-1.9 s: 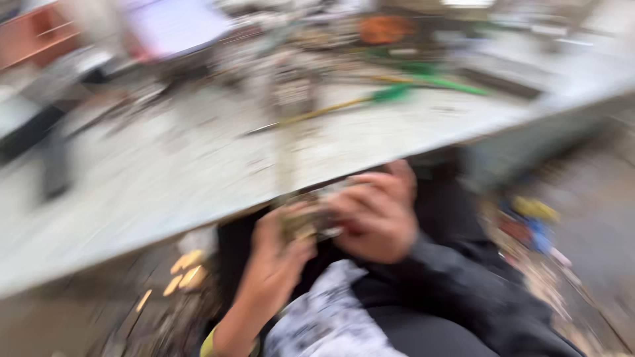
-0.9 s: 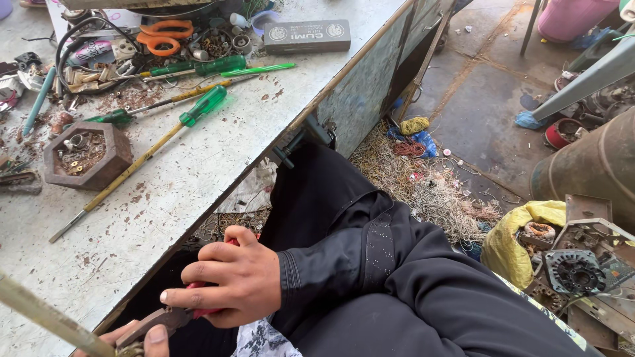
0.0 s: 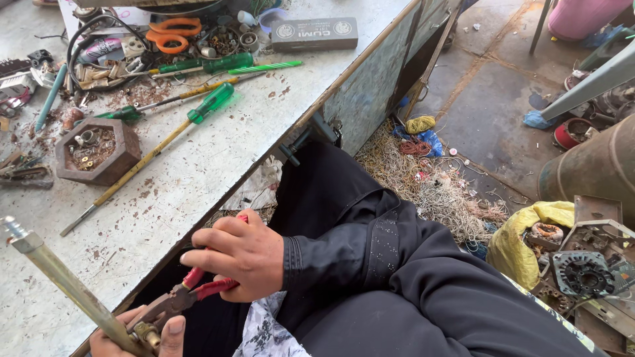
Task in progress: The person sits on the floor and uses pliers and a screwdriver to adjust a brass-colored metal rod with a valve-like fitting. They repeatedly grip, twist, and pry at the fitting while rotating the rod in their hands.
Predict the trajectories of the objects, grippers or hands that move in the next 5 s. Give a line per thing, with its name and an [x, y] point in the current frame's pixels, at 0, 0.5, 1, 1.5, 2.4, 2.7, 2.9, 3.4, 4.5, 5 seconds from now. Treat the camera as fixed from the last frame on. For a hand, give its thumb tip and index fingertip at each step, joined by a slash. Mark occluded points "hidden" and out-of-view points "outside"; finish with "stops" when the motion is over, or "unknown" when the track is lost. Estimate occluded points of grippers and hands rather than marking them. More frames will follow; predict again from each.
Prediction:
brass rod with valve fitting: [81, 296] [93, 282] [117, 260] [134, 249] [146, 228] [147, 231] [151, 233] [152, 235] [117, 260] [143, 282]
red-handled pliers: [190, 292] [194, 280] [200, 271] [202, 275] [208, 266] [213, 269] [215, 266] [216, 266] [199, 291] [210, 322]
left hand: [180, 316]/[151, 312] [177, 319]/[134, 295] [198, 320]/[163, 327] [193, 320]/[157, 327] [176, 332]/[164, 316] [193, 343]/[168, 320] [205, 340]/[166, 325] [192, 325]/[167, 314] [178, 320]/[125, 303] [175, 350]/[157, 335]
right hand: [224, 288]/[183, 263] [222, 277]/[192, 254] [228, 275]/[214, 245] [216, 280]/[215, 261] [216, 278]/[199, 253] [219, 280]/[205, 254] [221, 278]/[214, 254] [223, 279]/[209, 252] [207, 304]/[199, 277] [256, 343]/[206, 310]

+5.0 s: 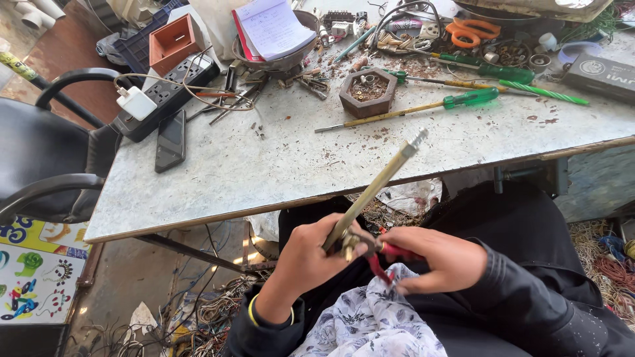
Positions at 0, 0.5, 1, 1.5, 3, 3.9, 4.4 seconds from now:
brass rod with valve fitting: [372, 191] [361, 206] [360, 213] [357, 271] hidden [297, 160] [295, 164]
red-handled pliers: [377, 252] [373, 277] [374, 276] [383, 260] [391, 208] [376, 217] [381, 208]
left hand: [364, 248]/[358, 230] [354, 271]/[347, 244] [344, 293]/[346, 234] [334, 294]/[337, 203] unknown
right hand: [402, 293]/[378, 242] [433, 313]/[351, 293] [424, 313]/[351, 282] [403, 300]/[368, 246] [413, 235]/[411, 198] [388, 241]/[386, 199] [391, 241]/[393, 192]

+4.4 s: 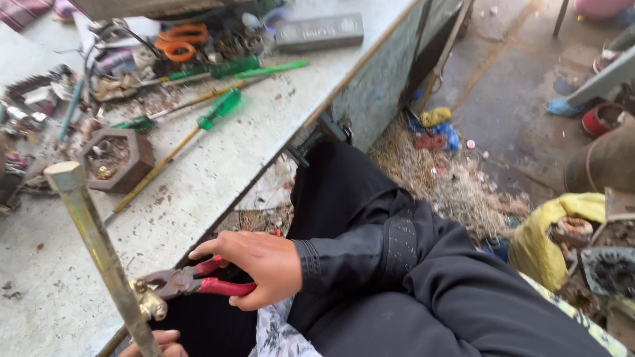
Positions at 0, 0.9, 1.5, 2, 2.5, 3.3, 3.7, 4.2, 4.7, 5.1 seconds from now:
brass rod with valve fitting: [109, 268] [104, 258] hidden hidden hidden [66, 277] [104, 242] [128, 248] [162, 233] [193, 240]
red-handled pliers: [196, 281] [207, 264] [220, 221] [232, 202] [229, 219] [221, 233] [229, 231] [224, 247] [228, 247] [236, 259]
left hand: [183, 336]/[176, 332] [168, 339]/[151, 316] [155, 346]/[140, 322] [150, 350]/[136, 323] unknown
right hand: [231, 300]/[196, 257] [238, 287]/[219, 265] [256, 235]/[236, 225] [260, 245]/[244, 224] [256, 254]/[239, 234] [252, 268]/[236, 246] [249, 265]/[241, 242] [248, 275]/[235, 258] [250, 273]/[237, 257] [262, 280]/[247, 268]

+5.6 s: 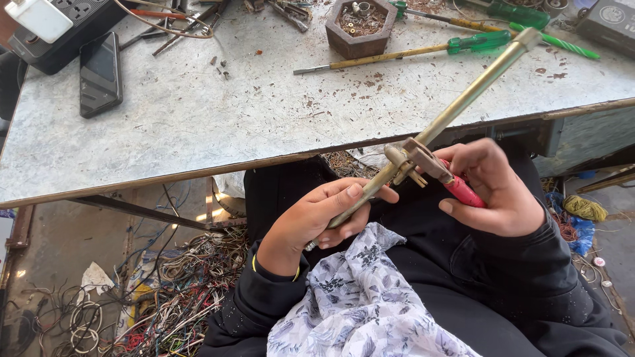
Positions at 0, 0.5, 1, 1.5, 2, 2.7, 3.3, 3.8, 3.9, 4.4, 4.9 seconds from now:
brass rod with valve fitting: [425, 139] [429, 117] [440, 124] [390, 92] [383, 88] [397, 89] [408, 113] [298, 164] [291, 160] [252, 137] [219, 103]
red-handled pliers: [446, 177] [429, 176] [436, 184] [467, 151] [437, 158] [429, 178] [421, 182] [414, 190] [413, 190] [409, 195] [411, 198]
left hand: [357, 187]/[391, 196] [374, 188]/[396, 170] [381, 193]/[394, 162] [373, 183]/[370, 145] [367, 182]/[364, 147] [363, 189]/[352, 152] [352, 189]/[337, 163] [321, 196]/[316, 178] [321, 195]/[319, 182] [309, 197]/[297, 164] [294, 193]/[282, 151]
right hand: [448, 205]/[451, 167] [415, 199]/[405, 164] [417, 194]/[421, 159] [438, 173]/[444, 146] [443, 198]/[416, 142] [425, 207]/[410, 163] [420, 211]/[407, 173] [420, 213]/[402, 179] stops

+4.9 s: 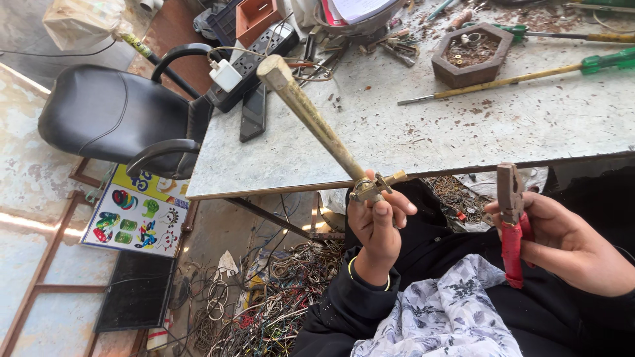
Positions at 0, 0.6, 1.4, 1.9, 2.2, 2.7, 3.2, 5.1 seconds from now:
brass rod with valve fitting: [322, 131] [359, 151] [482, 178] [503, 175] [418, 129] [289, 108] [285, 107] hidden
red-handled pliers: [511, 224] [512, 229] [500, 233] [497, 238] [493, 222] [527, 134] [499, 116] [499, 116]
left hand: [378, 206]/[370, 169] [386, 206]/[385, 175] [417, 206]/[405, 186] [425, 206]/[415, 184] [406, 192]/[400, 169] [347, 178]/[344, 152] [344, 175]/[335, 146] unknown
right hand: [518, 244]/[495, 204] [518, 250]/[496, 212] [509, 248]/[489, 209] [505, 253]/[484, 211] [503, 239]/[481, 204] [560, 147]/[531, 115] [552, 82]/[536, 76] outside

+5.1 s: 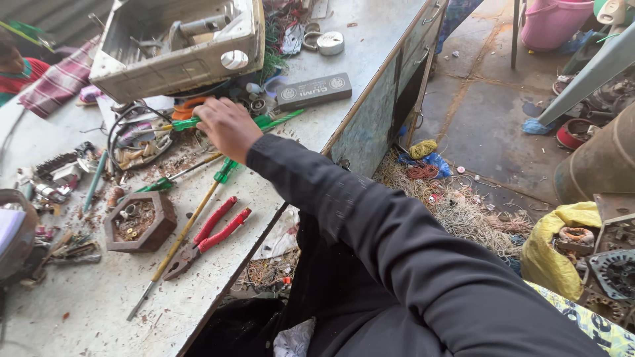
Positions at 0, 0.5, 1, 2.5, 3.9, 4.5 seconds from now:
brass rod with valve fitting: hidden outside outside [246, 257] outside outside
short green-handled screwdriver: [182, 125] [220, 348] [235, 325] [327, 213] outside outside
right hand: [198, 128]/[195, 116] [247, 340]/[226, 326] [250, 326]/[231, 314] [301, 218]/[287, 221] [277, 349]/[243, 328] [278, 349]/[241, 335]

